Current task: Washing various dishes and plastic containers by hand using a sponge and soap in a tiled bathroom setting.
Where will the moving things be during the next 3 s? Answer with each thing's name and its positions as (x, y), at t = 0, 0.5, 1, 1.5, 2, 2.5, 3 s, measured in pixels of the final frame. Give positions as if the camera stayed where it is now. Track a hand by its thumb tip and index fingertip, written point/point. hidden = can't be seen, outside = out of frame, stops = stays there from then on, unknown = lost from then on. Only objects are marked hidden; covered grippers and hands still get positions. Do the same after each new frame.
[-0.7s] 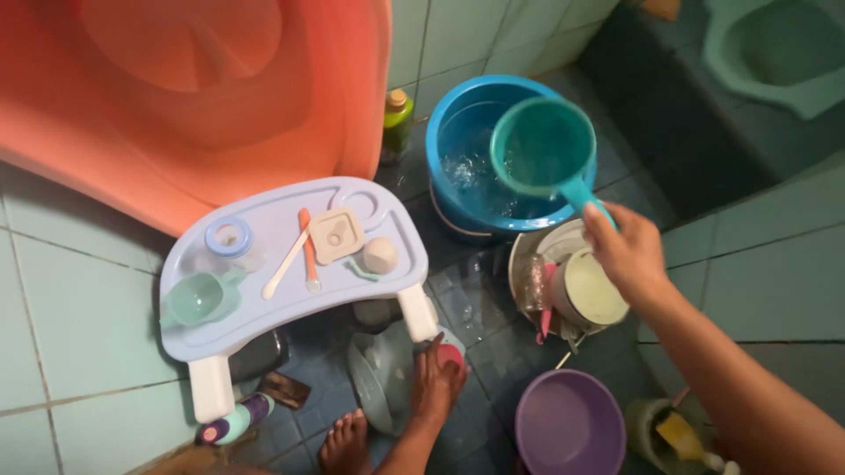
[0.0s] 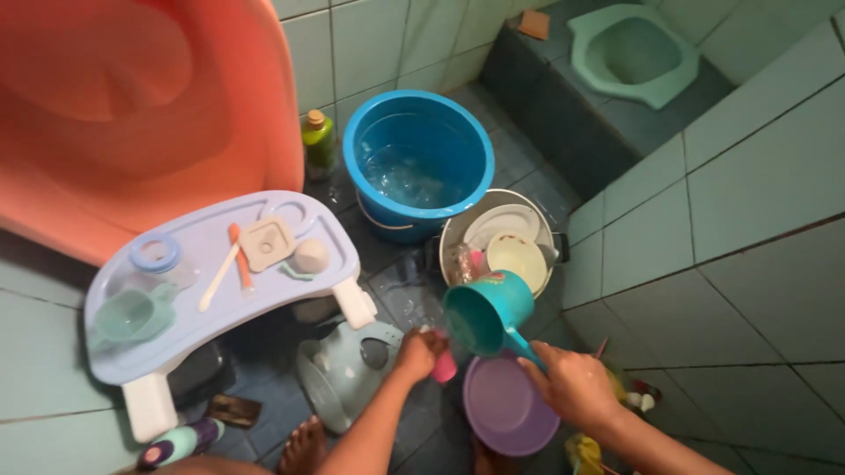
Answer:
teal plastic water dipper: (490, 314) (492, 292) (494, 279) (480, 271) (489, 267) (514, 253) (515, 258)
small pink plastic cup: (442, 365) (441, 327) (456, 319) (447, 320) (425, 323) (501, 356) (509, 372)
left hand: (445, 344)/(436, 344) (423, 314)/(447, 321) (461, 323)/(453, 305) (430, 301)/(446, 309) (403, 317)/(434, 314) (509, 369)/(502, 338) (503, 390)/(507, 365)
right hand: (523, 364)/(532, 343) (526, 348)/(537, 331) (526, 346)/(538, 331) (522, 343)/(531, 325) (530, 338)/(540, 317) (552, 324)/(564, 305) (555, 325)/(568, 307)

